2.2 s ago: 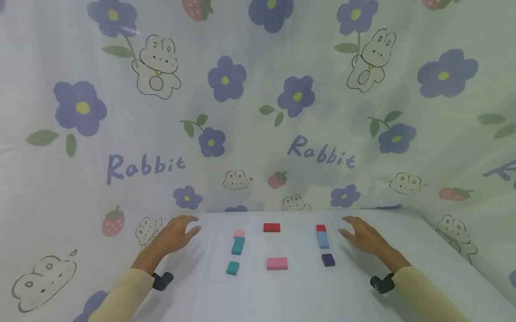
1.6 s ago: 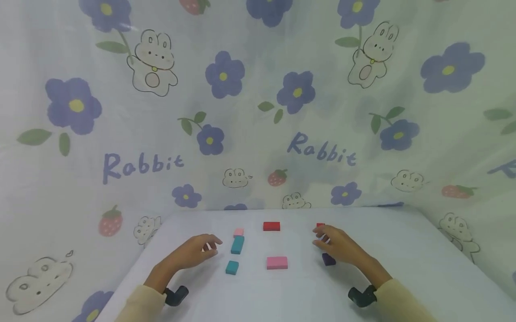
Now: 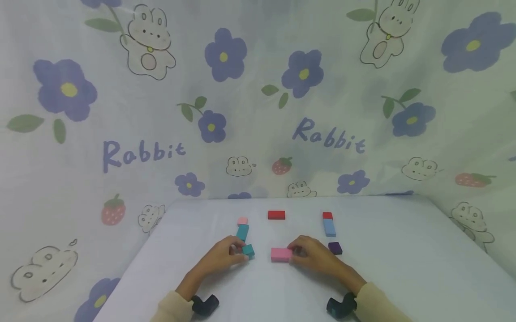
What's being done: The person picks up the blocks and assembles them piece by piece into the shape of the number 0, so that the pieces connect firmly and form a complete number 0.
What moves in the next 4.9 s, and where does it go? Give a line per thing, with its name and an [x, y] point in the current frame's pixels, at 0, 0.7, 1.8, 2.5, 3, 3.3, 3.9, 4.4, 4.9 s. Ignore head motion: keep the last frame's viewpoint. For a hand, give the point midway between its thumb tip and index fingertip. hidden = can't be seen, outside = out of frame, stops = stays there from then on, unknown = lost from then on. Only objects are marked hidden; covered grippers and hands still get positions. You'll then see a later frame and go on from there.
pink rectangular block: [281, 255] [278, 269] stops
small teal square block: [248, 251] [261, 259] stops
small dark purple block: [335, 248] [335, 248] [335, 248] [335, 248] [335, 248] [334, 247] [334, 246] [322, 240] [302, 246]
left hand: [238, 254] [250, 264] stops
right hand: [280, 257] [276, 274] [276, 274] [279, 266] [324, 242] [330, 247] [330, 249] [318, 245] [296, 251]

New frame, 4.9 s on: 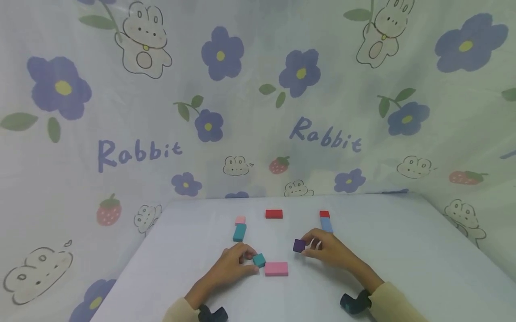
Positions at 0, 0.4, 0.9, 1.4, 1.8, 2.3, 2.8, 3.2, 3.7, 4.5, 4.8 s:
small dark purple block: [299, 245] [292, 251] [292, 256] [293, 258] stops
left hand: [248, 263] [249, 264] [250, 264] [249, 264] [249, 264] [249, 263] [249, 264] [249, 264] [249, 263] [223, 231] [228, 234]
right hand: [294, 250] [287, 256] [287, 261] stops

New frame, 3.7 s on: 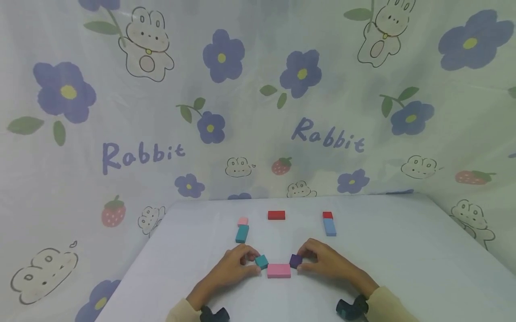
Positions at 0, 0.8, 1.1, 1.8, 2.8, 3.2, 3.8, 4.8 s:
teal rectangular block: [242, 233] [242, 233] [242, 234] [243, 234] [249, 237] [254, 240] [257, 243] [258, 244]
left hand: [251, 264] [226, 232] [231, 235] [234, 236] [239, 239] [244, 243] [247, 245] [248, 246]

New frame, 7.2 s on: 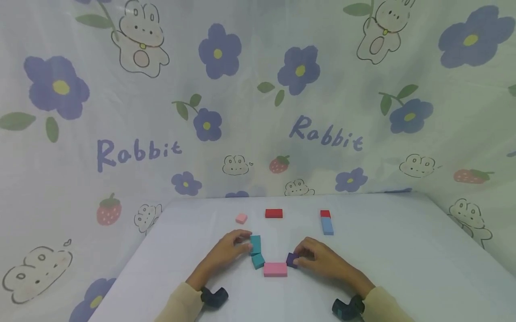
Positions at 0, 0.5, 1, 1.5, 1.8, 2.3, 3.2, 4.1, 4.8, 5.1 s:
small light pink block: [241, 218] [241, 218] [241, 218] [241, 218] [241, 218] [241, 217] [246, 219] [257, 229] stops
left hand: [243, 242] [232, 230] [226, 221] [231, 219] [230, 219] [231, 218] [234, 221] [247, 229] stops

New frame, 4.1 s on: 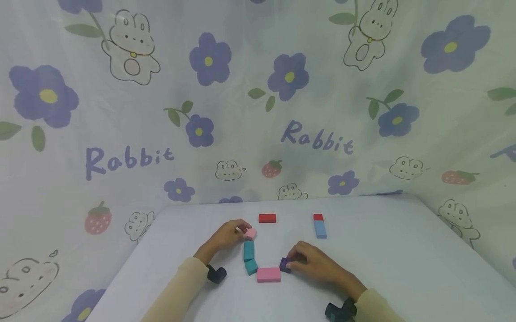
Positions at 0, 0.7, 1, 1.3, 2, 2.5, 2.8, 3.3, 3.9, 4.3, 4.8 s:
left hand: [240, 235] [241, 237] [241, 236] [241, 236] [241, 235] [240, 241] [240, 244] stops
right hand: [279, 265] [279, 264] [279, 264] [279, 264] [280, 265] [280, 264] [279, 264] [293, 243] [312, 227] stops

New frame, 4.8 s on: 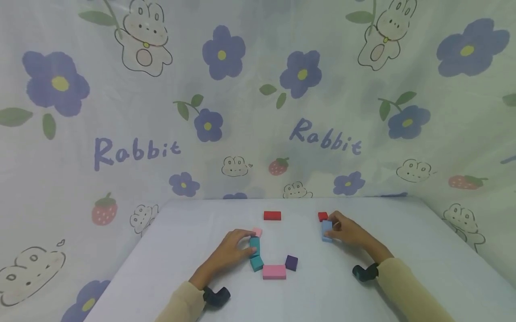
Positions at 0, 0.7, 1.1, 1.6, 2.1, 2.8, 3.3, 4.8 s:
light blue rectangular block: [327, 231] [321, 234] [307, 238] [297, 242] [294, 244] stops
right hand: [318, 230] [313, 230] [298, 233] [289, 238] [286, 241] [285, 243] [285, 244] [285, 239]

